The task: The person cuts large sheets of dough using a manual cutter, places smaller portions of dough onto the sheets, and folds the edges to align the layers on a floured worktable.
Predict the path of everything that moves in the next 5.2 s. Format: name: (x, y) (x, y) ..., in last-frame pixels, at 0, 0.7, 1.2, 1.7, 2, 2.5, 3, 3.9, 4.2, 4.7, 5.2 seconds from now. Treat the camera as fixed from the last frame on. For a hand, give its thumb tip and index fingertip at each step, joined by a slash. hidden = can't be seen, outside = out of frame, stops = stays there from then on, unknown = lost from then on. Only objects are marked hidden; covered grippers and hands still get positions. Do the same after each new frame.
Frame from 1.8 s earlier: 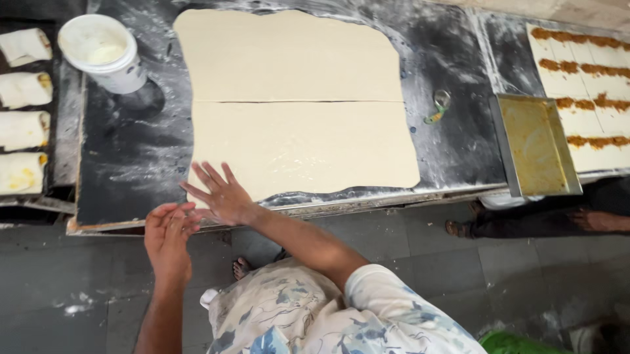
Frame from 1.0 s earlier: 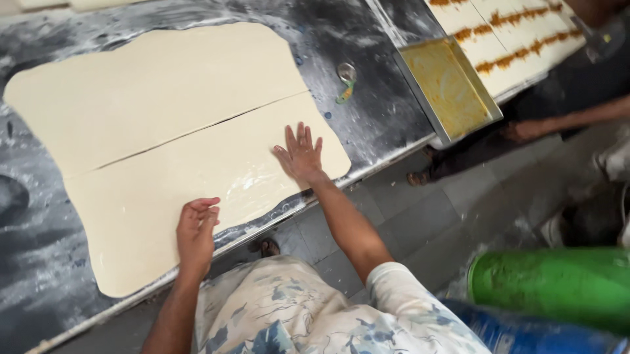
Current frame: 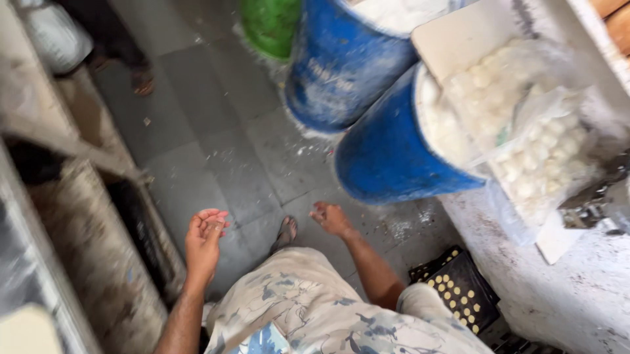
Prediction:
greased metal baking tray: outside outside outside outside (418, 2) outside stops
left hand: (220, 221)/(218, 213) (219, 84)/(217, 80) outside outside outside outside outside outside outside outside outside
right hand: (311, 213)/(317, 204) (333, 38)/(332, 40) outside/(353, 6) (433, 31)/(429, 32) (439, 60)/(438, 58) outside outside outside outside outside outside

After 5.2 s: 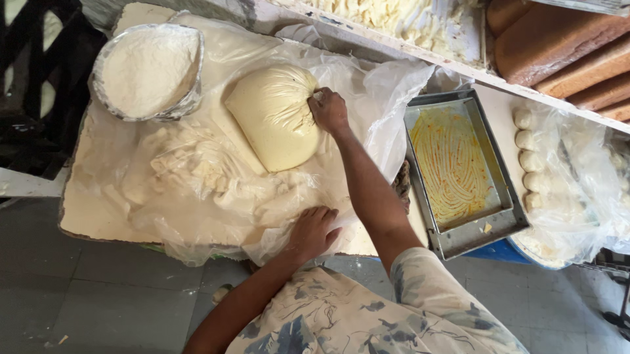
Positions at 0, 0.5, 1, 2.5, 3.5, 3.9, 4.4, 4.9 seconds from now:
translucent plastic sheet: (369, 148) (359, 163) (271, 152) (196, 135) (169, 127) (184, 127) (178, 126) (153, 155)
tied bag of pale yellow fat: (274, 116) (287, 128) (437, 157) (358, 137) stops
long dough strip: hidden hidden hidden (235, 191) (238, 180) (232, 188) (313, 168) (337, 161)
square dough piece: hidden hidden hidden (273, 219) (260, 228) stops
left hand: (337, 231)/(336, 213) (331, 201)/(325, 196) (208, 148)/(212, 156) (106, 138)/(106, 120) (104, 110)/(69, 66) (175, 188)/(158, 143) (164, 155)/(130, 94) (311, 195)/(300, 154)
right hand: (309, 99)/(316, 92) (312, 114)/(320, 106) (486, 122)/(482, 122) (290, 209)/(305, 178) (256, 172)/(254, 169) (235, 193)/(224, 176) (338, 141)/(343, 127) (349, 168)/(359, 140)

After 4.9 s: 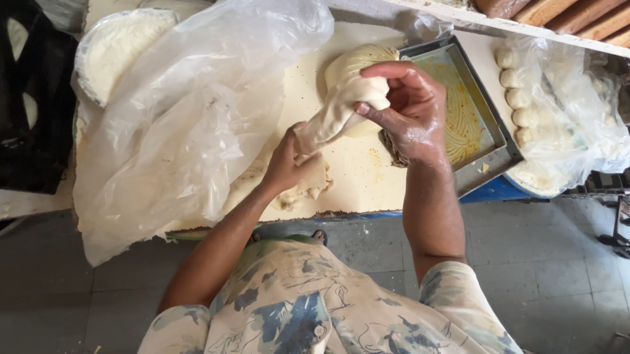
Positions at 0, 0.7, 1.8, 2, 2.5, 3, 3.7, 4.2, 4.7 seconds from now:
long dough strip: (340, 113) (232, 151) (239, 170) (250, 169) (244, 142) (199, 149) (210, 155) (258, 152) (429, 215)
square dough piece: (282, 182) (282, 182) (350, 125) (362, 114) (240, 167) (197, 178) (210, 181) (264, 175) (440, 236)
clump of dough scraps: (292, 147) (292, 147) (292, 147) (292, 147) (292, 147) (304, 154) (320, 132) stops
clump of dough scraps: hidden hidden (309, 181) (309, 181) (309, 181) (309, 181) (314, 171) (336, 156) (374, 162)
left hand: (318, 155)/(300, 117) (235, 143)/(227, 113) (247, 167)/(243, 144) (263, 165)/(261, 146) (234, 151)/(248, 131) (186, 168)/(199, 141) (199, 171)/(205, 141) (259, 164)/(270, 145) (441, 221)/(447, 222)
right hand: (359, 106)/(365, 74) (305, 170)/(311, 143) (370, 127)/(377, 125) (372, 116)/(380, 109) (303, 130)/(305, 118) (302, 162)/(304, 143) (322, 186)/(321, 167) (332, 171)/(340, 156) (448, 257)/(449, 246)

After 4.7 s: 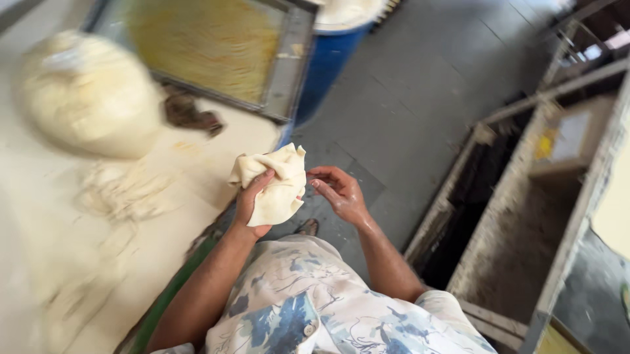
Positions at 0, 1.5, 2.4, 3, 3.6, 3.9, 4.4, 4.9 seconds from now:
long dough strip: (266, 167) outside outside outside outside outside outside outside
square dough piece: (275, 192) (587, 207) (599, 301) stops
left hand: (269, 173)/(281, 162) (621, 199)/(608, 207) outside outside outside outside outside outside
right hand: (315, 183)/(312, 170) outside outside outside outside outside outside outside

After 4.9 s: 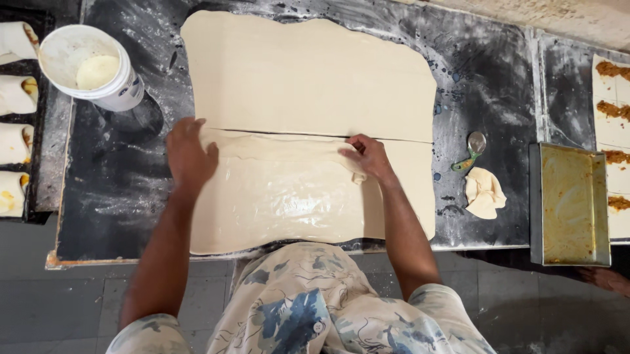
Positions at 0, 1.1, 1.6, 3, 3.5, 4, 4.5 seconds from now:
long dough strip: (295, 151) (309, 148) (314, 148) (291, 148) stops
square dough piece: (484, 189) (484, 189) (484, 189) (502, 187) (466, 200) (415, 184) (383, 193)
left hand: (216, 145)/(207, 123) (278, 171)/(275, 139) (279, 168)/(275, 139) (448, 207)/(446, 189) (471, 200)/(469, 179) (420, 191)/(413, 167) (377, 212)/(370, 200)
right hand: (342, 150)/(349, 146) (385, 145)/(388, 142) (399, 153)/(399, 151) (520, 182)/(523, 174) (488, 173)/(489, 160) (424, 221)/(408, 197) (398, 208)/(413, 215)

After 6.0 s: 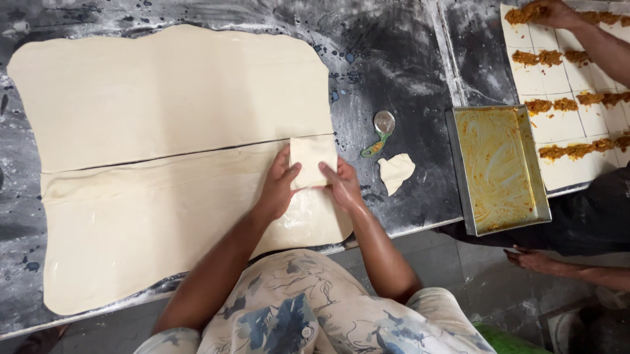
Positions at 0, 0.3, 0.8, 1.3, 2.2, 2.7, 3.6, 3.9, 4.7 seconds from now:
small irregular dough piece: (396, 172) (396, 172) (396, 172) (396, 172) (356, 187) (245, 222) (241, 176) (257, 171) (257, 171)
left hand: (300, 166)/(298, 146) (298, 170)/(292, 148) (277, 156)/(274, 145) (241, 177)/(243, 165) (293, 216)/(292, 201) (238, 205)/(242, 195) (251, 168)/(250, 144) (260, 178)/(253, 148) (282, 178)/(282, 148)
right hand: (320, 161)/(317, 154) (320, 160)/(325, 149) (303, 143)/(326, 113) (269, 156)/(280, 124) (362, 181)/(366, 175) (268, 205)/(266, 202) (258, 163)/(264, 134) (267, 145)/(277, 120) (301, 146)/(314, 123)

